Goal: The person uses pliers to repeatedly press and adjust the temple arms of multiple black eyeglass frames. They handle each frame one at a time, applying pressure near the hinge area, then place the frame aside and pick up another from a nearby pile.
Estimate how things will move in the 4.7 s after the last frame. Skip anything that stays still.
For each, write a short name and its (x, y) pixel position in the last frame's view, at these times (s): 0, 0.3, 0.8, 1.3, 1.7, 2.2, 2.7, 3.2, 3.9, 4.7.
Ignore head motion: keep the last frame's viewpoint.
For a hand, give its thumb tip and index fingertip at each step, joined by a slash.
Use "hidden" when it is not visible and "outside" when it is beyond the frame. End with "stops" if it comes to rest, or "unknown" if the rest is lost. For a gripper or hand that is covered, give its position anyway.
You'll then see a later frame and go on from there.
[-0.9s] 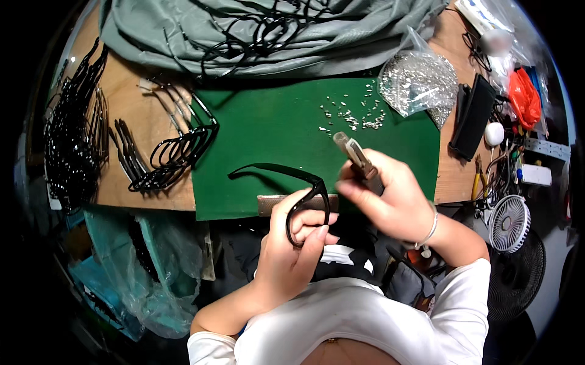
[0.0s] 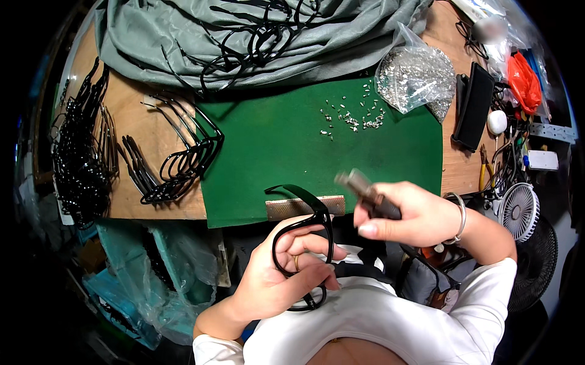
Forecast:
pliers with dark handles: (370, 195) (366, 229) (356, 221) (361, 224) (357, 218) (349, 176) (355, 161) (348, 159) (353, 159) (349, 185)
black eyeglass frame: (308, 246) (312, 245) (312, 251) (311, 252) (311, 252) (279, 199) hidden hidden hidden hidden
small stack of black eyeglass frames: (175, 164) (175, 164) (175, 164) (175, 164) (175, 164) (175, 164) (178, 156) (113, 143) (82, 140) hidden
left hand: (322, 273)/(320, 219) (325, 273)/(332, 232) (326, 268)/(331, 226) (327, 273)/(333, 232) (328, 267)/(330, 224) (294, 225)/(284, 183) (201, 162)/(180, 145) (116, 156)/(112, 142) (89, 156)/(87, 153) (184, 1)/(199, 10)
right hand: (361, 231)/(362, 223) (362, 254)/(360, 244) (353, 244)/(361, 227) (360, 252)/(364, 240) (351, 240)/(361, 218) (345, 193)/(351, 177) (350, 182)/(358, 172) (345, 180)/(354, 169) (345, 180)/(358, 168) (350, 196)/(350, 179)

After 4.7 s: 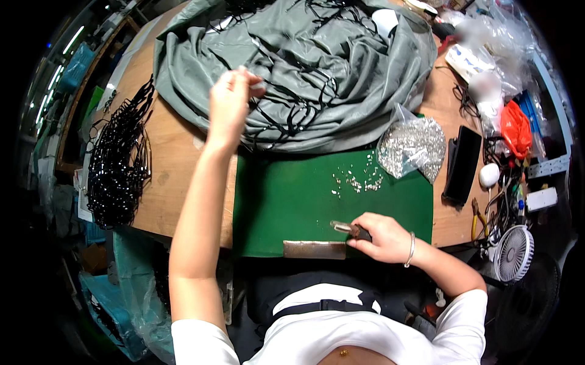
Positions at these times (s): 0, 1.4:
pliers with dark handles: (354, 231) (379, 197)
black eyeglass frame: (259, 80) (297, 199)
left hand: (253, 74)/(261, 82) (335, 257)/(288, 202)
right hand: (354, 239)/(355, 226) (363, 216)/(369, 213)

